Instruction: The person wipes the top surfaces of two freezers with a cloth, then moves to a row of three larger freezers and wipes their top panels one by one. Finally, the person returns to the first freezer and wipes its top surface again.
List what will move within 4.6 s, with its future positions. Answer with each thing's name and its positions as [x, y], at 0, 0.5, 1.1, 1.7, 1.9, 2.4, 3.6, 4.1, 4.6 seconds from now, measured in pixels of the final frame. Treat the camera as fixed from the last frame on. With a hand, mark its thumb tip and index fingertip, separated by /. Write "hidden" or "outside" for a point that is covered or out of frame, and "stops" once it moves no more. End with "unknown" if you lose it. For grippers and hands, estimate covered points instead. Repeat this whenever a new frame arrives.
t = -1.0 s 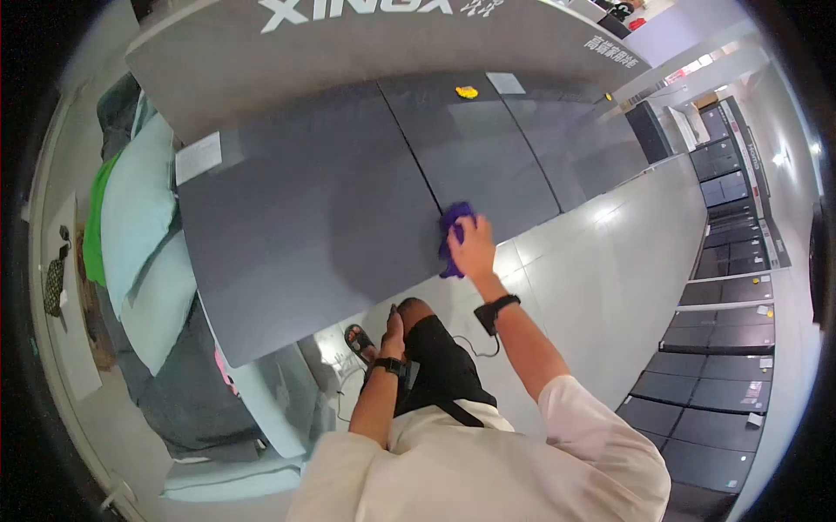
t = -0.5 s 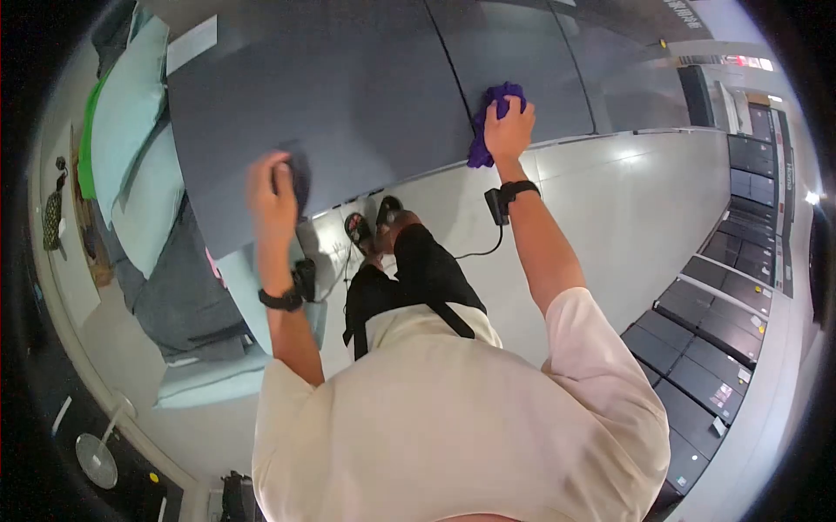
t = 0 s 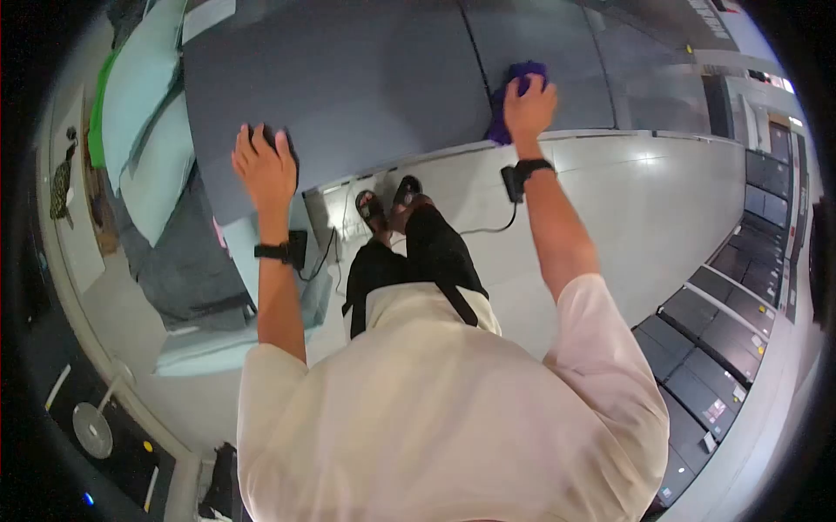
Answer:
purple cloth: [516, 97] [543, 109] [474, 106] [613, 100] [619, 106] [684, 115] [718, 143] [743, 138] [736, 135]
left hand: [280, 135]/[258, 125] [276, 137]/[256, 129] [408, 135]/[390, 101] [598, 138]/[607, 105] [610, 145]/[620, 116] [675, 132]/[681, 114] [716, 142]/[715, 137] [743, 139]/[743, 135] [735, 139]/[737, 134]
right hand: [508, 84]/[522, 81] [532, 98]/[542, 90] [467, 119]/[469, 99] [616, 122]/[618, 104] [621, 127]/[623, 112] [684, 127]/[687, 119] [721, 142]/[715, 136] [743, 141]/[742, 133] [735, 139]/[736, 135]

